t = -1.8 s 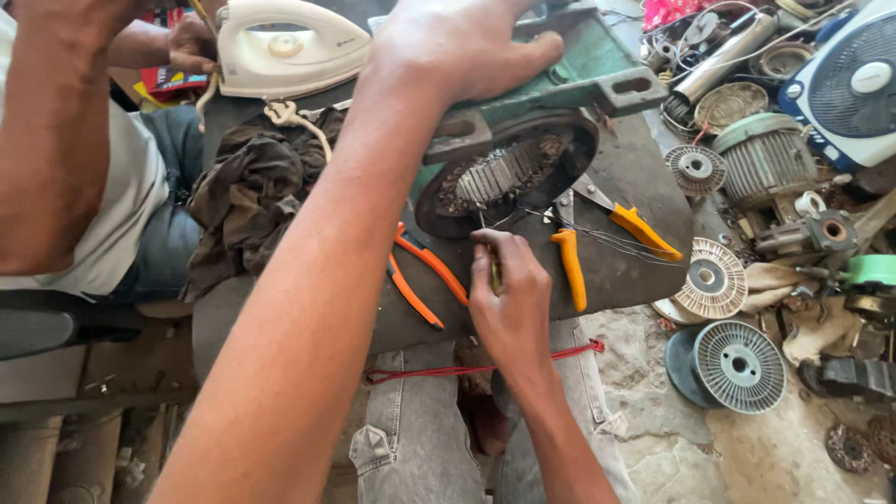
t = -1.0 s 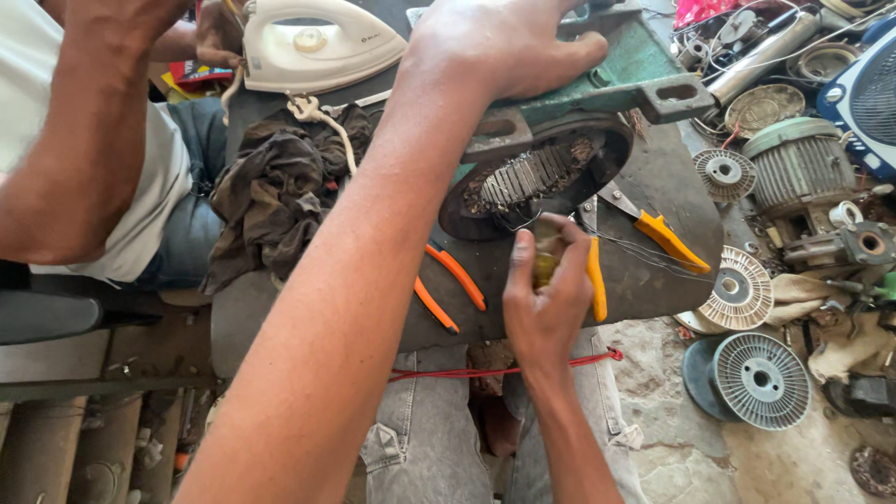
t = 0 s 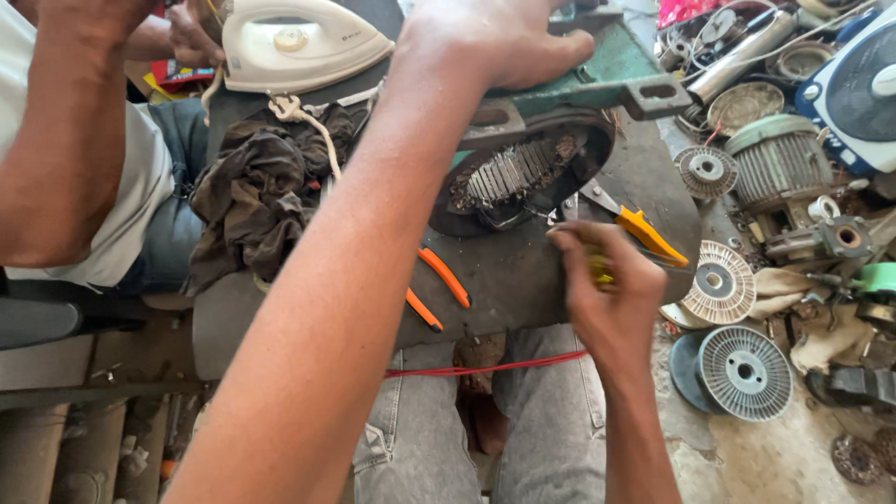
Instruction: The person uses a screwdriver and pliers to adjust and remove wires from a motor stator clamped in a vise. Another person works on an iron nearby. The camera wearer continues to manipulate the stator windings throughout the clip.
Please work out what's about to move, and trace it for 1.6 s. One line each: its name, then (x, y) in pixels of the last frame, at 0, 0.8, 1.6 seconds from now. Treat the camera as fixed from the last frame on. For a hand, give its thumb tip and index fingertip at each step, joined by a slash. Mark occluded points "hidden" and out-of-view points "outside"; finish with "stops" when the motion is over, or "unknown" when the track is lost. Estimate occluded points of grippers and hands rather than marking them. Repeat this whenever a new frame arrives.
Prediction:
small yellow screwdriver: (599, 267) (753, 337) (498, 236)
right hand: (570, 234)/(572, 229) (704, 298)/(700, 290) (494, 237)/(498, 212)

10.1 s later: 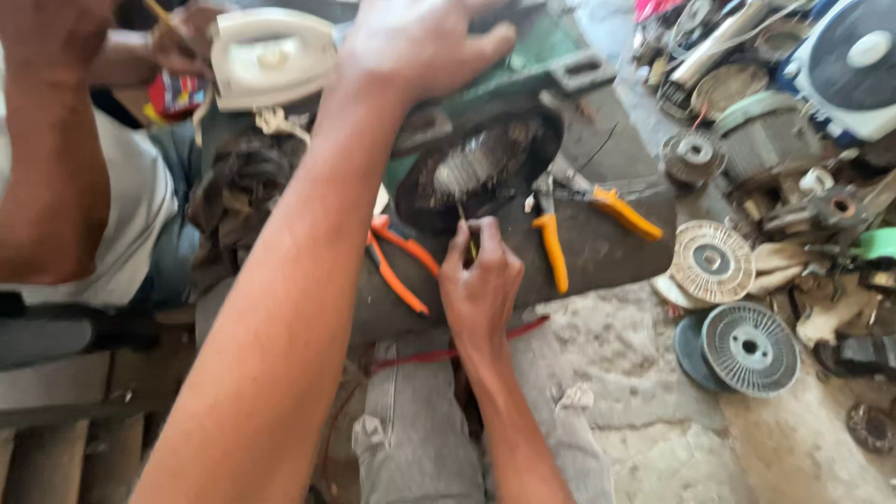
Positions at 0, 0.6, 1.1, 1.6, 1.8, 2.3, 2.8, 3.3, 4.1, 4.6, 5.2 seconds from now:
small yellow screwdriver: (469, 241) (472, 248) (476, 246) (517, 234) (489, 238) (488, 190) (495, 180) (558, 212) (492, 203) (485, 187) (507, 180)
green motor stator housing: (487, 115) (486, 115) (494, 113) (502, 111) (501, 109) (503, 104) stops
left hand: (506, 37)/outside (513, 37)/(473, 23) unknown
right hand: (464, 227)/(467, 234) (465, 232)/(472, 236) (467, 230)/(471, 235) (501, 216)/(502, 219) (485, 219)/(493, 224) (471, 188)/(476, 182) (484, 183)/(485, 180) (538, 210)/(529, 216) (477, 194)/(484, 181) (466, 177)/(480, 188) (473, 178)/(485, 186)

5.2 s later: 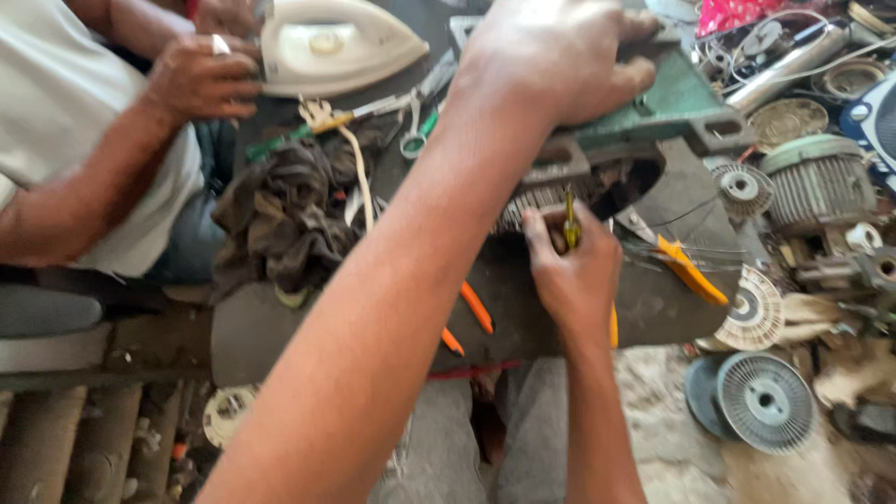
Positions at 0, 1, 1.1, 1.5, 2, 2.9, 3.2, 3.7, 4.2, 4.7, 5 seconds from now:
small yellow screwdriver: (571, 223) (564, 258) (561, 254) (522, 217) (611, 309) (622, 348) outside hidden hidden hidden hidden
bunch of thin wire strands: (680, 255) (680, 255) (680, 255) (680, 255) (680, 255) (680, 255) (680, 255) (680, 255) (680, 255) (666, 258) (659, 260)
right hand: (534, 215)/(545, 224) (551, 250)/(562, 237) (548, 249)/(560, 230) (528, 229)/(534, 221) (642, 242)/(634, 239) (700, 241)/(710, 248) (639, 418)/(637, 432) (519, 482)/(531, 467) (505, 480)/(511, 432) (664, 269)/(640, 226) (652, 268)/(650, 258)

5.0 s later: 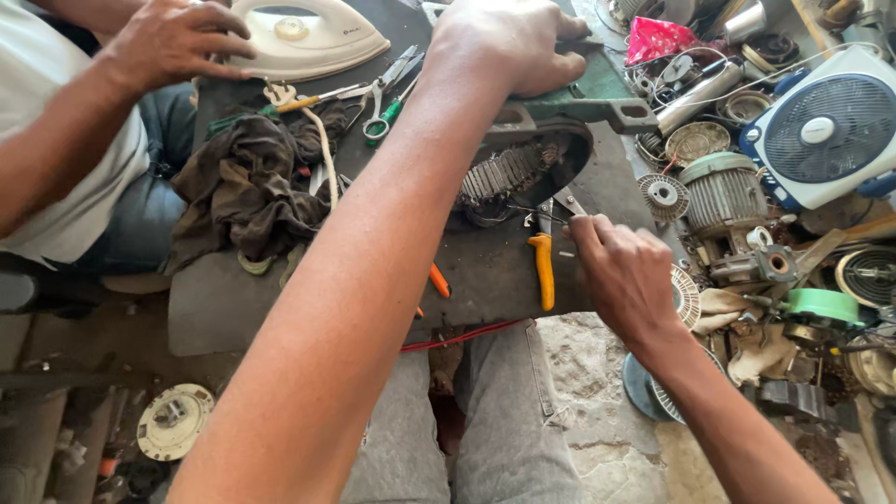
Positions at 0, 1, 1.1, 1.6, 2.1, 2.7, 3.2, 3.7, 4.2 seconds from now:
small yellow screwdriver: hidden (508, 297) (494, 275) (505, 246) (491, 233) (492, 229) (478, 240) (492, 244) (503, 220)
left hand: (576, 66)/(582, 23) (575, 67)/(545, 48) (572, 68)/(541, 45) (567, 66)/(535, 38) (571, 68)/(541, 37) (575, 69)/(557, 33) (568, 68)/(577, 23) (569, 69)/(578, 26) (572, 67)/(580, 32)
right hand: (583, 240)/(581, 232) (495, 293)/(505, 266) (491, 280)/(497, 246) (490, 236)/(490, 224) (497, 227)/(493, 222) (497, 227)/(494, 222) (475, 251)/(482, 221) (484, 241)/(504, 223) (487, 213)/(498, 205)

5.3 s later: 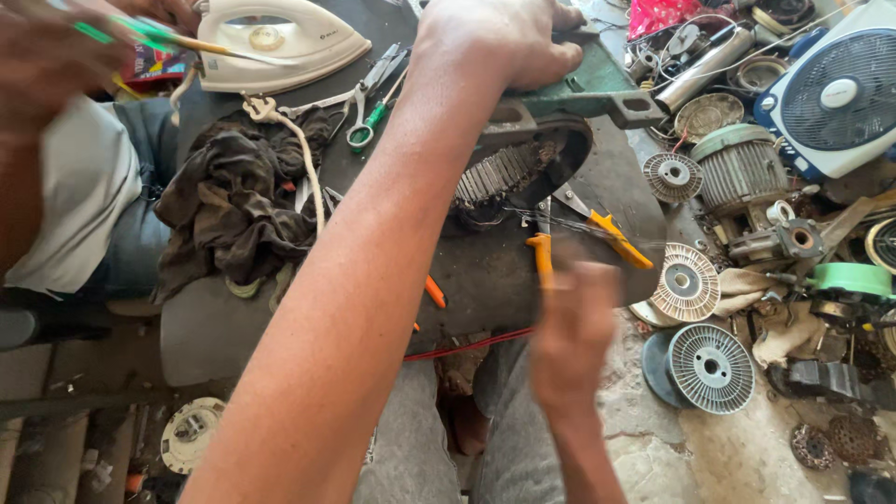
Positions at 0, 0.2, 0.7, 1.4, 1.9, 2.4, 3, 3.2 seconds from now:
small yellow screwdriver: (490, 258) (488, 265) (484, 248) (486, 247) (483, 241) (481, 255) stops
right hand: (556, 273)/(561, 251) (484, 253)/(490, 237) (483, 239)/(482, 231) (485, 235)/(485, 229) (484, 232)/(482, 235) (478, 237)/(485, 230) stops

